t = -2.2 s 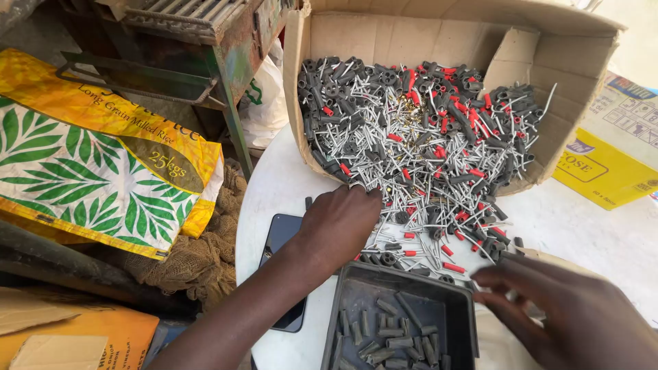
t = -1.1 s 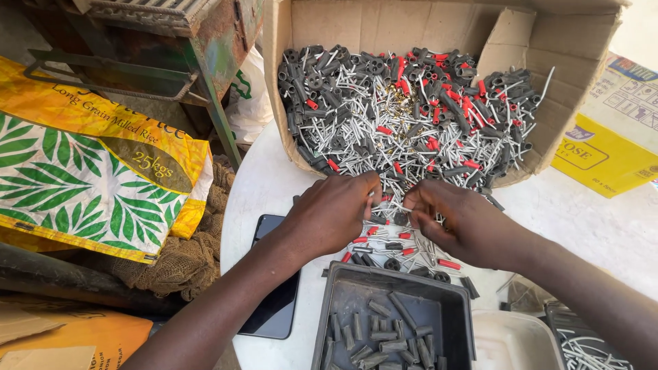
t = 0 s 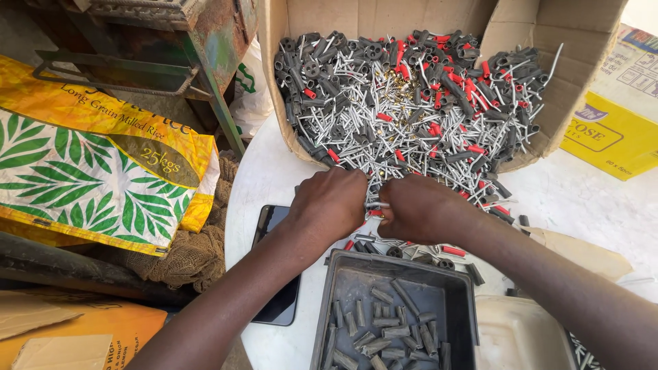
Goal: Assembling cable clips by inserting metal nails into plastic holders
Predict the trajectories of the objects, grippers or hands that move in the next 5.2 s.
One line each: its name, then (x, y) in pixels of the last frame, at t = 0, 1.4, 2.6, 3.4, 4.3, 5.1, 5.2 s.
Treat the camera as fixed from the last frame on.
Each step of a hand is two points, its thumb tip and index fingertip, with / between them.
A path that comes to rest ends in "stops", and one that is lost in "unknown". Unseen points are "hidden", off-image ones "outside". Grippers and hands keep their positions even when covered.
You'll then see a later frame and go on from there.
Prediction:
left hand: (356, 201)/(351, 205) (403, 208)/(393, 225) (654, 369)/(646, 339) (631, 306)/(627, 317) (583, 271)/(585, 295) (584, 283)/(562, 306) (583, 280)/(571, 300)
right hand: (380, 230)/(395, 221) (455, 207)/(453, 215) outside (645, 355)/(632, 355) (629, 351)/outside (629, 350)/(632, 349) (629, 350)/(631, 351)

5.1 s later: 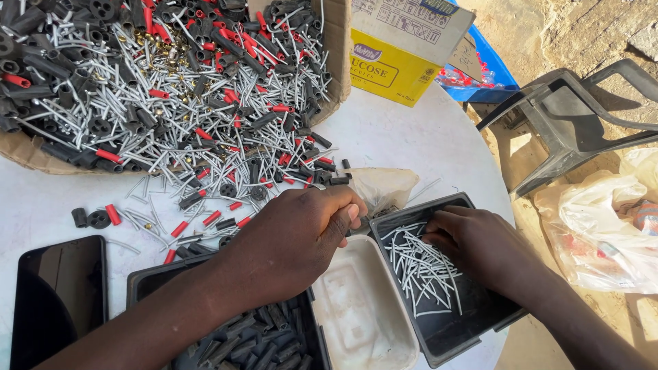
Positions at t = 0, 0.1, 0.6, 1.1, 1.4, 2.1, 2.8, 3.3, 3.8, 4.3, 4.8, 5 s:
red plastic sleeve: hidden hidden hidden hidden hidden hidden hidden hidden (425, 301) (339, 294) stops
left hand: (355, 209)/(350, 235) (354, 207)/(358, 226) (347, 205)/(351, 227) (342, 203)/(355, 218) (275, 171)/(290, 184) (297, 192)/(300, 201) (252, 190)/(264, 199) (250, 189)/(271, 195) (246, 196)/(266, 201) (243, 194)/(249, 198) (227, 219)/(227, 217) (236, 223)/(231, 214)
right hand: (427, 240)/(430, 237) (427, 240)/(429, 240) (421, 242)/(421, 241) (421, 241)/(434, 241) (395, 216)/(397, 219) (409, 323)/(417, 322) (439, 335)/(419, 314) (434, 330)/(423, 303) (429, 317)/(433, 297) (346, 250)/(349, 249) (290, 217)/(287, 209) (288, 194)/(278, 182)

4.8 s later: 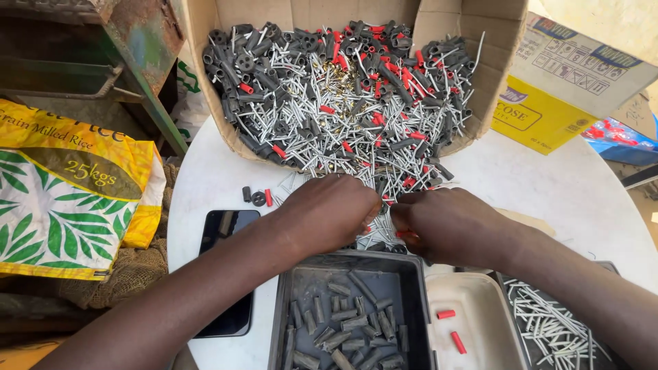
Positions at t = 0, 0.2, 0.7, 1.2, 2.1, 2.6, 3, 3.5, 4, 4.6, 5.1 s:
bunch of red plastic sleeves: hidden hidden (395, 217) (411, 202) hidden hidden hidden hidden hidden hidden (411, 159)
bunch of red plastic sleeves: hidden hidden hidden hidden hidden hidden (323, 180) (303, 177) (283, 174) hidden hidden
left hand: (361, 225)/(360, 223) (364, 230)/(361, 221) (330, 205)/(323, 212) (359, 190)/(360, 202) (339, 201)/(336, 213) (337, 209)/(331, 213) (323, 166)/(327, 179) (317, 220)/(305, 220) (291, 167)/(289, 168) (332, 191)/(325, 204) (291, 177)/(259, 193)
right hand: (410, 238)/(408, 229) (416, 216)/(407, 202) (405, 219)/(409, 219) (401, 185)/(400, 191) (409, 198)/(407, 192) (362, 209)/(357, 204) (369, 214)/(362, 203) (357, 177)/(359, 204) (341, 197)/(330, 181) (355, 203)/(358, 186) (400, 135)/(406, 162)

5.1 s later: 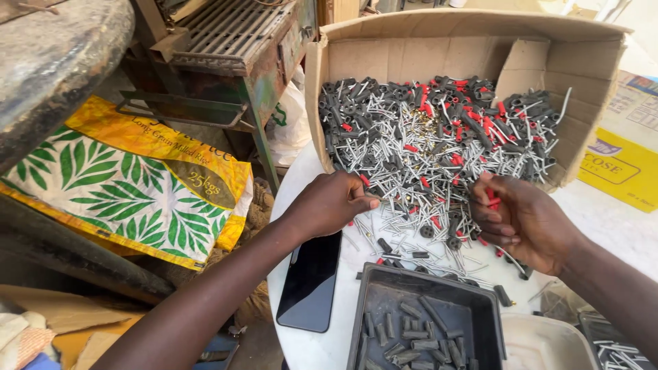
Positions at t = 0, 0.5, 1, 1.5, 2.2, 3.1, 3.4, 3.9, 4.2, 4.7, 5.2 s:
bunch of red plastic sleeves: (491, 197) (511, 239) (531, 285) (537, 334) outside stops
bunch of red plastic sleeves: hidden hidden hidden hidden hidden (590, 221) hidden hidden hidden hidden (580, 207)
left hand: (376, 203)/(349, 212) (360, 218)/(351, 214) (460, 263)/(471, 287) (563, 347)/(552, 337) (470, 234)/(468, 243) (496, 238)/(496, 247) (495, 238)/(496, 244) (482, 237)/(491, 232) (510, 222)/(502, 220) (519, 216)/(516, 225) (514, 241)/(516, 239)
right hand: (481, 176)/(486, 200) (456, 196)/(455, 222) (508, 296)/(508, 317) (592, 275)/(577, 285) (515, 257)/(508, 255) (568, 207)/(556, 210) (542, 249)/(536, 250) (533, 233)/(535, 230) (532, 239)/(534, 232) (550, 232)/(541, 221) (572, 211)/(556, 213)

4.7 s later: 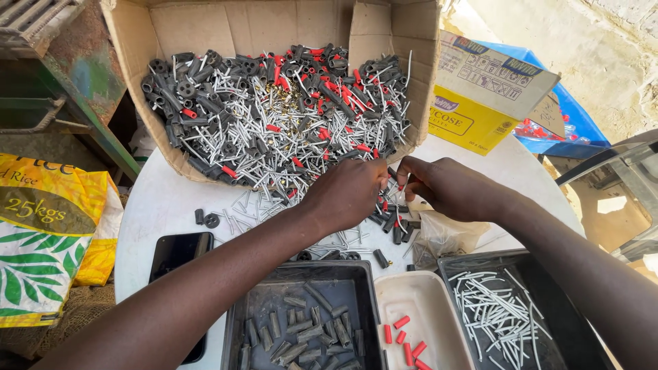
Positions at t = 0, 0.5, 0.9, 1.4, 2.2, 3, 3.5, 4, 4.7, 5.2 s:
bunch of red plastic sleeves: hidden (413, 163) (398, 222) (400, 220) (405, 318) stops
left hand: (378, 180)/(378, 189) (383, 203)/(385, 201) (359, 190)/(358, 198) (342, 203)/(345, 210) (411, 304)/(412, 286) (264, 206)/(276, 217) (297, 221)/(290, 205) (306, 215)/(307, 200) (305, 212)/(313, 198) (315, 177)/(318, 182)
right hand: (409, 188)/(402, 179) (420, 166)/(409, 170) (397, 211)/(398, 216) (402, 227)/(398, 216) (452, 310)/(435, 310) (370, 207)/(368, 211) (334, 221)/(324, 202) (326, 194)/(318, 185) (338, 189)/(337, 186) (343, 191)/(333, 186)

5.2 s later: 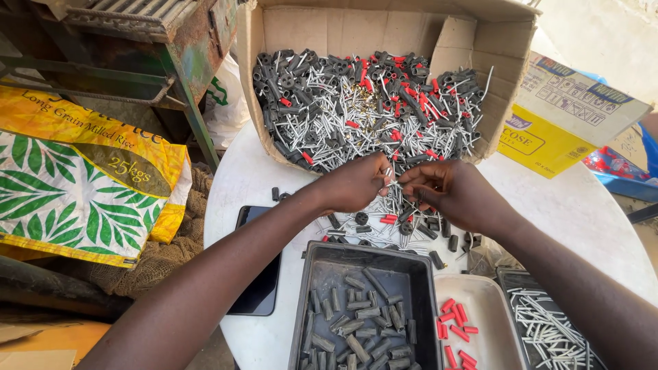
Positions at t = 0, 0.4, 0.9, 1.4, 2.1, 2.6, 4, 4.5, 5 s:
bunch of white wire pieces: (388, 175) (385, 183) (476, 229) hidden hidden hidden hidden hidden hidden
bunch of white wire pieces: hidden hidden hidden hidden hidden hidden (373, 172) (407, 190) hidden
left hand: (385, 176)/(386, 181) (394, 166)/(400, 175) (462, 231)/(484, 234) (534, 294)/(539, 305) (368, 200)/(370, 194) (378, 205)/(380, 205) (383, 157)/(386, 165) (408, 179)/(413, 185) (552, 295)/(567, 298)
right hand: (411, 192)/(401, 186) (420, 188)/(411, 184) (506, 182)/(488, 187) (589, 197)/(568, 205) (439, 202)/(429, 197) (398, 221)/(397, 209) (398, 223)/(396, 216) (450, 216)/(445, 213) (588, 308)/(570, 312)

